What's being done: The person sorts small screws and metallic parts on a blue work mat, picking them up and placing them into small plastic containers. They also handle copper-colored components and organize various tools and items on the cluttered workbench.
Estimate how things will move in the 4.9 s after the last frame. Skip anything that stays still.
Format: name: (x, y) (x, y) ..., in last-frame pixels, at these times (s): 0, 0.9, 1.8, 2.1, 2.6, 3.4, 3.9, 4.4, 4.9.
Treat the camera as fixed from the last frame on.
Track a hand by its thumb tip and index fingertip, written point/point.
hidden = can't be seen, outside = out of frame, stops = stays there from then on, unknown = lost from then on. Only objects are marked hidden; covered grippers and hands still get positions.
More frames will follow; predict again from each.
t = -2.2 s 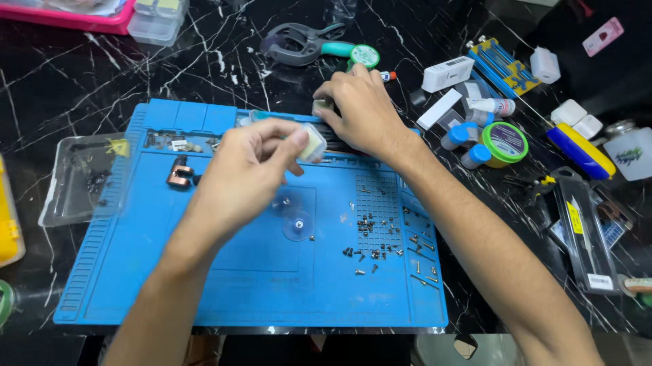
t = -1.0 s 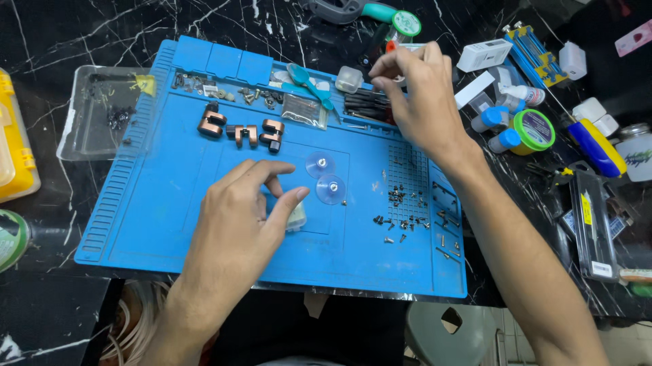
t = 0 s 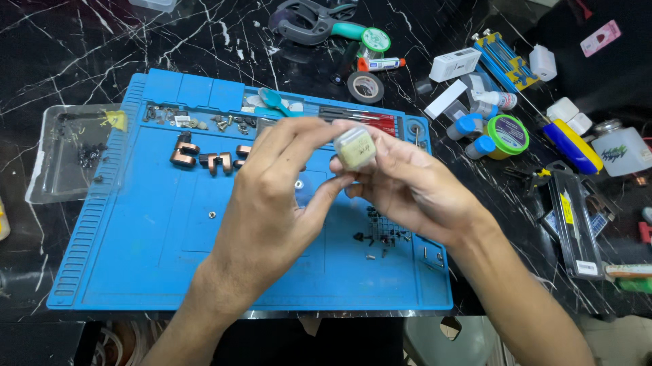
small clear box with yellow label: (354, 148) (357, 167) outside outside outside outside outside outside hidden
left hand: (345, 174)/(346, 125) (350, 187)/(347, 148) (206, 151)/(176, 106) (187, 146)/(165, 115) (181, 145)/(165, 119) (142, 45)/(109, 14) (137, 17)/outside (149, 7)/outside (225, 65)/(202, 57)
right hand: (379, 147)/(338, 131) (372, 172)/(339, 155) outside outside outside (134, 28)/(133, 4) outside outside (249, 229)/(248, 201)

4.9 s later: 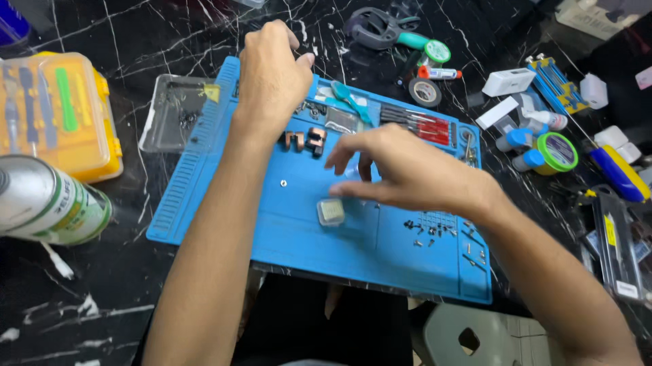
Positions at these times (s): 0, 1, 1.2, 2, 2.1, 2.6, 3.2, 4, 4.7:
small clear screw box with yellow label: (330, 211) (389, 217) (405, 209) (422, 201) (419, 204) (421, 209) (420, 213) (419, 219) (421, 194)
left hand: (313, 54)/(294, 45) (381, 234)/(401, 206) (392, 219)/(421, 198) (423, 203)/(437, 179) (426, 200)/(434, 178) (424, 182)/(425, 189) (420, 187)/(423, 196) (413, 191)/(419, 184) (422, 170)/(422, 166)
right hand: (330, 192)/(328, 170) (392, 240)/(392, 198) (408, 235)/(407, 191) (422, 224)/(419, 192) (421, 230)/(419, 198) (425, 240)/(418, 212) (426, 245)/(422, 213) (425, 256)/(427, 239) (416, 229)/(421, 215)

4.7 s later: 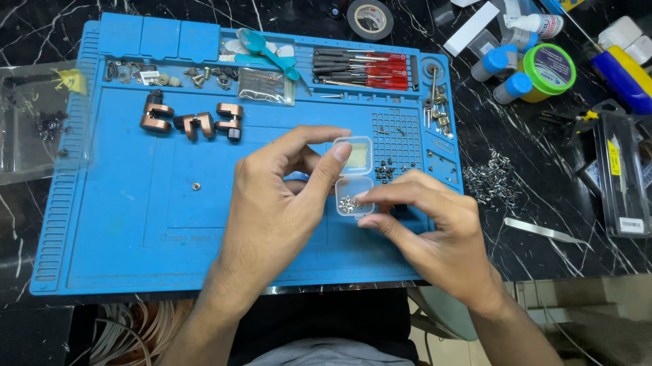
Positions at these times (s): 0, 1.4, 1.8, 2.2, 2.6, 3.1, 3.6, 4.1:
small clear screw box with yellow label: (354, 178) (351, 131) stops
curved metal tweezers: (544, 232) (544, 232) (544, 232) (544, 229) (573, 202) (470, 132) (473, 79) (443, 118)
left hand: (346, 148)/(353, 138) (364, 168)/(367, 111) (339, 142)/(352, 119) (362, 179)/(371, 164) (496, 246)/(501, 201) (392, 143)/(412, 125) (367, 131)/(366, 58) (348, 132)/(332, 93)
right hand: (358, 220)/(362, 201) (522, 128)/(525, 114) (506, 183)/(508, 165) (542, 237)/(545, 225) (555, 221)/(564, 210) (446, 137)/(442, 125) (459, 84)/(461, 74) (427, 134)/(431, 119)

